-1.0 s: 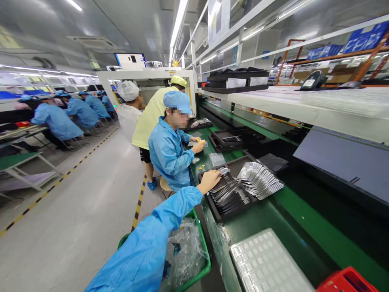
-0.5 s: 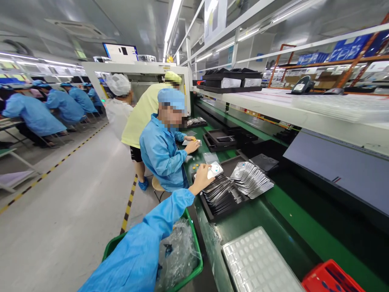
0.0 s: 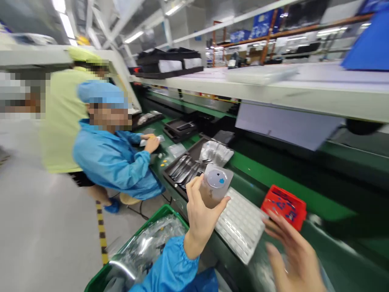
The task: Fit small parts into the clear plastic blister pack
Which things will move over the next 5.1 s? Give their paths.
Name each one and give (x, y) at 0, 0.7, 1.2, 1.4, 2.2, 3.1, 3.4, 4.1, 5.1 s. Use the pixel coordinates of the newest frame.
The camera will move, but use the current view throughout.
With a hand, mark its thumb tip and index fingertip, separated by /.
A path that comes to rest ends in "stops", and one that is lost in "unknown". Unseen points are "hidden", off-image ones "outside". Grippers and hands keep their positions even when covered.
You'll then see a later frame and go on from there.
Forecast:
silver phone back cover: (215, 187) (264, 259) (273, 272) (270, 263) (274, 267) (212, 221) (208, 227) hidden (200, 260)
small round blue protective film: (221, 181) (275, 239) (288, 259) (285, 249) (290, 260) (297, 218) (278, 206) hidden hidden
clear plastic sheet with blue dots: hidden hidden hidden (309, 286) (309, 286) (309, 286) (309, 286) (301, 291) (318, 290)
left hand: (224, 190)/(203, 173) (274, 240)/(268, 228) (281, 255)/(275, 253) (274, 247)/(269, 247) (278, 254)/(278, 259) (215, 208)/(216, 204) (214, 212)/(215, 210) unknown

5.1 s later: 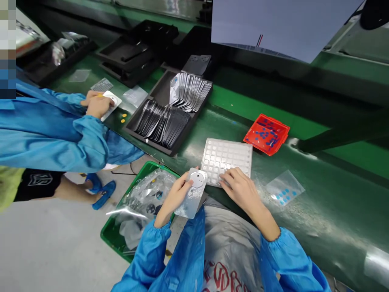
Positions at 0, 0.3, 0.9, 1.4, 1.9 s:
silver phone back cover: (191, 193) (191, 191) (215, 191) (219, 188) (221, 186)
left hand: (196, 180)/(200, 175) (194, 178)/(199, 173) (213, 179)/(220, 170) (216, 177)/(222, 167) (217, 178)/(223, 166)
right hand: (220, 177)/(220, 180) (223, 174)/(222, 182) (230, 181)/(234, 181) stops

